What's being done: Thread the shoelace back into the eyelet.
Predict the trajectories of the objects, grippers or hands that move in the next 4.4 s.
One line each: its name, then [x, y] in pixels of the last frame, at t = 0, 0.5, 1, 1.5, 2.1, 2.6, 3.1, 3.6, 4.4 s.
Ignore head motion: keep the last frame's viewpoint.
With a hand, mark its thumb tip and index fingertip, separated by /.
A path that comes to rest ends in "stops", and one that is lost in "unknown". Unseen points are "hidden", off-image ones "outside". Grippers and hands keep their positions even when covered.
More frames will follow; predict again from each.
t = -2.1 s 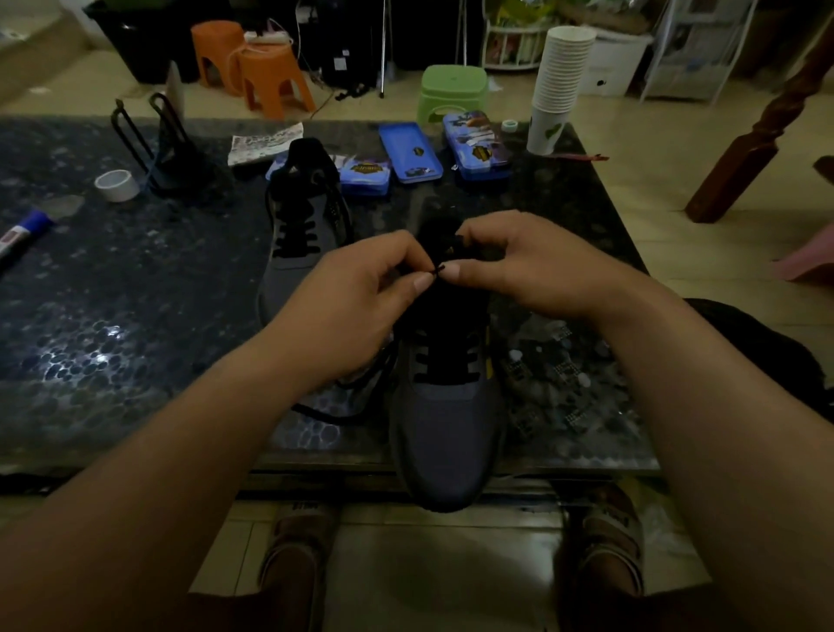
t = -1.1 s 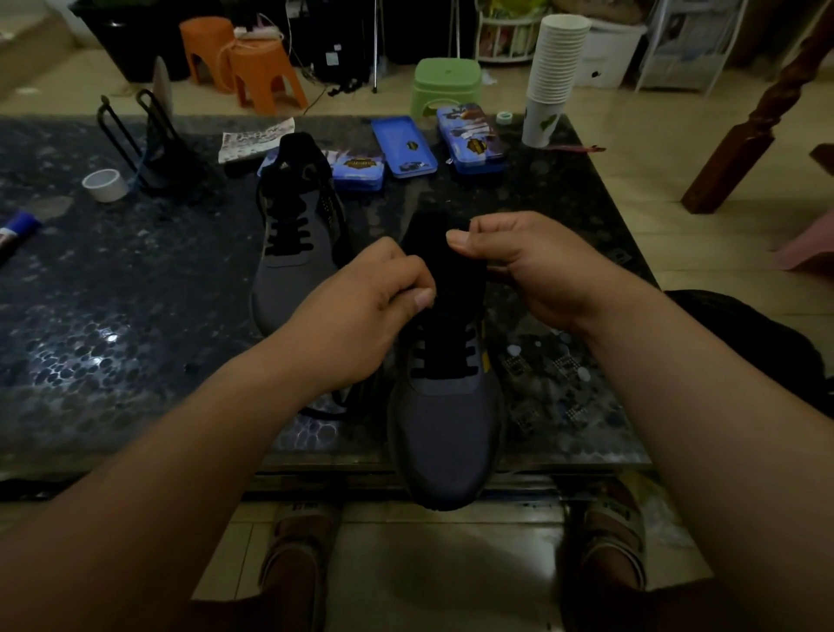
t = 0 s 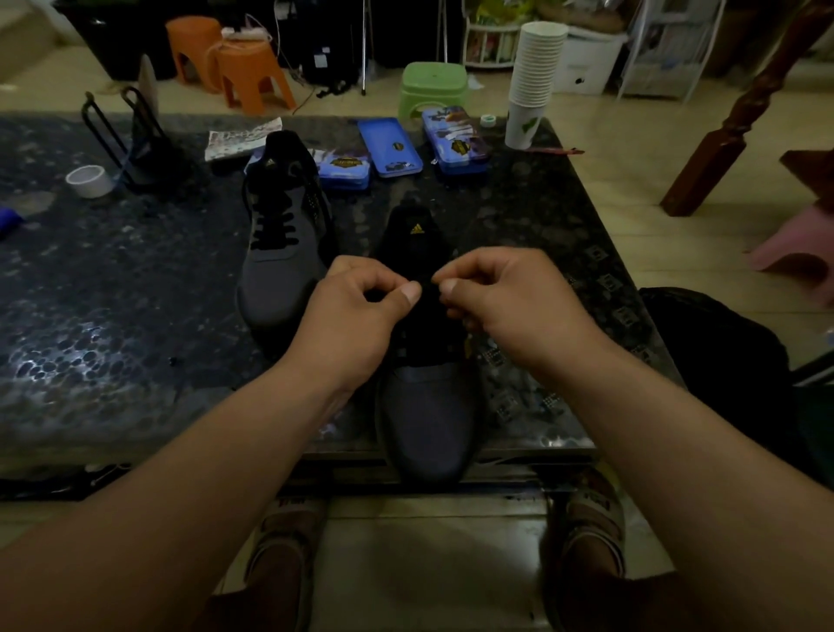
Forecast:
left hand: [414, 282]/[413, 292] [420, 286]/[418, 294] [408, 290]/[412, 295] [405, 285]/[402, 294] [410, 289]/[412, 297] [411, 290]/[403, 290] [439, 262]/[439, 240] [424, 244]/[438, 249] [437, 268]/[439, 278]
right hand: [446, 287]/[436, 286] [434, 288]/[437, 293] [432, 290]/[434, 299] [436, 299]/[431, 294] [434, 298]/[427, 299] [428, 280]/[434, 308] [473, 218]/[471, 247] [448, 243]/[450, 250] [469, 259]/[473, 249]

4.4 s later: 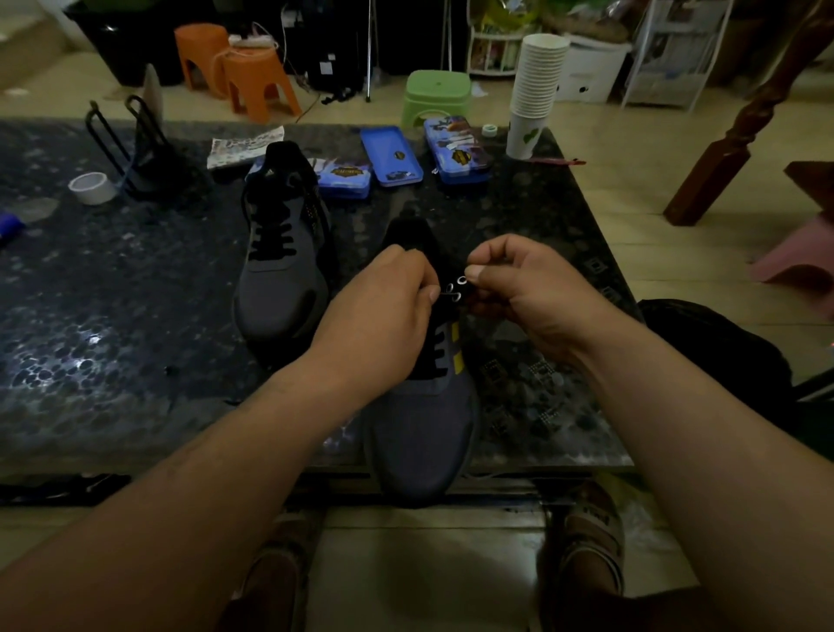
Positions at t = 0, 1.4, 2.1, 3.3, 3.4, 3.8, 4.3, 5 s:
black shoelace: [434, 323] [425, 320] [417, 315] [424, 310] [425, 310] [431, 321] [419, 323] [415, 324]
left hand: [433, 282]/[434, 292] [427, 338]/[369, 251] [343, 284]/[340, 308] [396, 296]/[400, 282] [394, 293]/[399, 280] [415, 295]/[416, 248] [412, 282]/[404, 304] [363, 230]/[348, 258]
right hand: [465, 272]/[469, 263] [502, 268]/[501, 294] [572, 268]/[573, 278] [565, 240]/[555, 199] [598, 213]/[596, 180] [503, 255]/[481, 263] [484, 278]/[453, 277] [448, 237]/[437, 249]

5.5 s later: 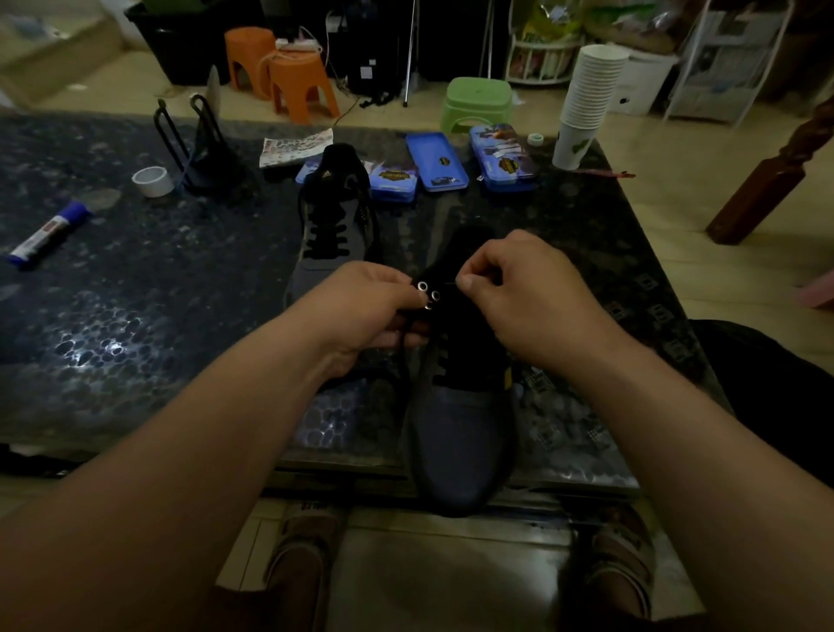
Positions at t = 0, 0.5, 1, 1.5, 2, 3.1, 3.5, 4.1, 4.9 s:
black shoelace: [463, 336] [460, 344] [467, 327] [465, 328] [465, 332] [477, 327] [502, 335] [483, 325] [477, 332]
left hand: [424, 299]/[431, 303] [423, 289]/[431, 295] [371, 258]/[368, 257] [371, 269]/[337, 306] [423, 291]/[394, 306] [457, 309]/[435, 324] [510, 304]/[519, 286] [483, 273]/[489, 278] [496, 283]/[493, 287]
right hand: [462, 274]/[459, 280] [449, 279]/[448, 282] [483, 258]/[480, 232] [514, 282]/[520, 280] [488, 326]/[521, 307] [569, 303]/[544, 302] [497, 307]/[494, 330] [494, 264]/[501, 264] [522, 299]/[513, 303]

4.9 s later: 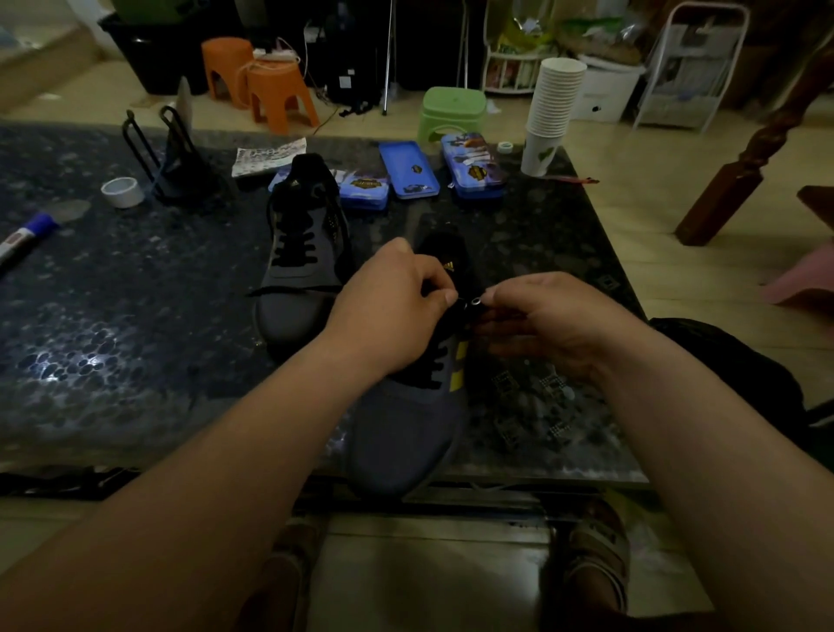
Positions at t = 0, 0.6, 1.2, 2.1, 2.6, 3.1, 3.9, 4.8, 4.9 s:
black shoelace: [439, 334] [440, 336] [435, 326] [442, 334] [444, 334] [456, 345] [445, 332] [434, 339] [434, 340]
left hand: [456, 286]/[453, 290] [456, 288]/[458, 294] [409, 263]/[406, 254] [393, 284]/[398, 308] [328, 257]/[322, 279] [444, 298]/[459, 330] [399, 247]/[389, 281] [410, 306]/[406, 313] [409, 300]/[405, 308]
right hand: [482, 301]/[473, 305] [482, 295]/[469, 305] [543, 268]/[539, 267] [522, 308]/[537, 344] [598, 245]/[558, 224] [491, 281]/[469, 292] [465, 254]/[466, 267] [424, 281]/[422, 286] [423, 281]/[418, 286]

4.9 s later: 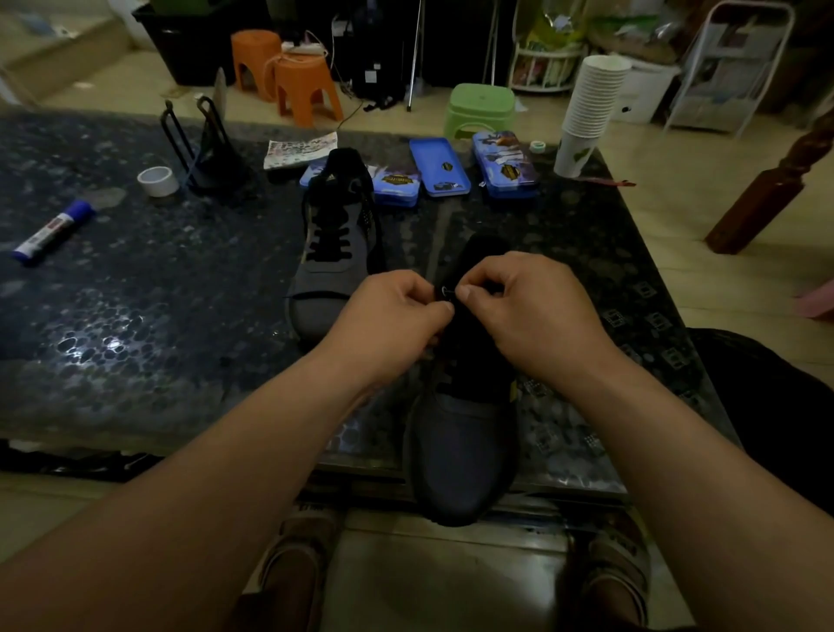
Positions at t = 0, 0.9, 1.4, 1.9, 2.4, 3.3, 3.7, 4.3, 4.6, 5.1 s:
gray sneaker with yellow stripes: [469, 379] [485, 381] stops
black shoelace: [472, 343] [483, 336] [480, 331] [483, 335] [486, 336] [493, 326] [489, 329] [491, 328] [489, 334] [493, 342]
left hand: [448, 301]/[443, 308] [426, 269]/[422, 275] [385, 264]/[382, 271] [386, 256]/[379, 258] [435, 293]/[412, 313] [516, 248]/[503, 287] [509, 225]/[500, 254] [512, 253]/[516, 263] [502, 271]/[502, 279] [510, 283]/[502, 292]
right hand: [463, 282]/[458, 287] [491, 272]/[480, 266] [535, 232]/[517, 228] [533, 256]/[512, 251] [528, 259]/[513, 254] [584, 200]/[530, 218] [572, 226]/[530, 262] [523, 255]/[517, 282] [522, 253]/[526, 291] [527, 290]/[522, 296]

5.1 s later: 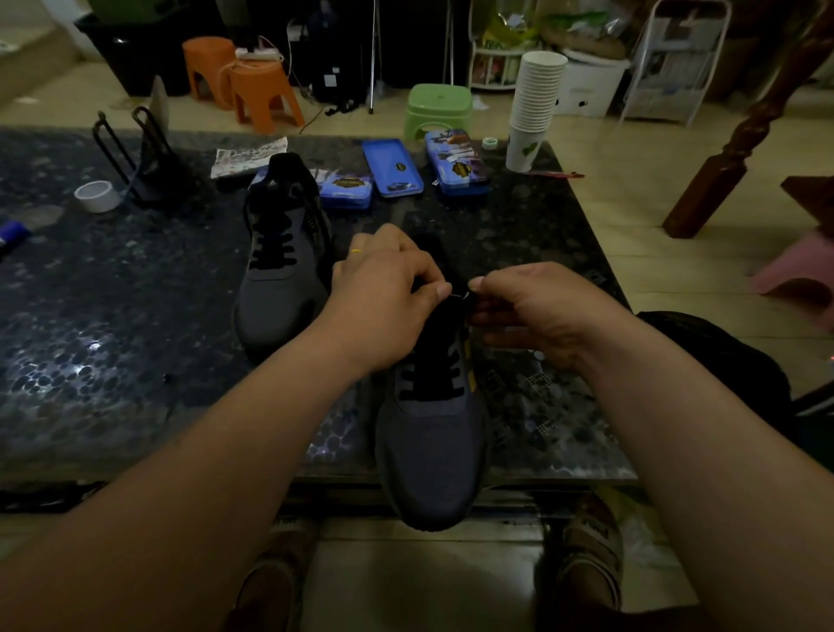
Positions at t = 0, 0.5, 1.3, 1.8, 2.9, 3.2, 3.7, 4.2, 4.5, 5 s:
gray sneaker with yellow stripes: [431, 381] [431, 378] [432, 376] [432, 376] [447, 356] [449, 347] stops
black shoelace: [438, 339] [438, 340] [434, 330] [431, 334] [446, 318] [446, 318] [453, 316] [456, 317] [459, 315] [452, 319]
left hand: [448, 279]/[441, 288] [457, 277]/[454, 284] [416, 238]/[421, 251] [375, 297]/[365, 322] [442, 386]/[414, 396] [431, 370]/[403, 358] [440, 359]/[433, 352] [438, 355]/[436, 348] [441, 357]/[439, 348] [432, 361]/[430, 358]
right hand: [468, 285]/[462, 291] [466, 284]/[459, 298] [509, 275]/[507, 274] [479, 280]/[481, 304] [478, 372]/[481, 340] [477, 378]/[485, 351] [462, 364]/[459, 351] [474, 357]/[480, 351] [470, 356]/[487, 350] [485, 363]/[485, 355]

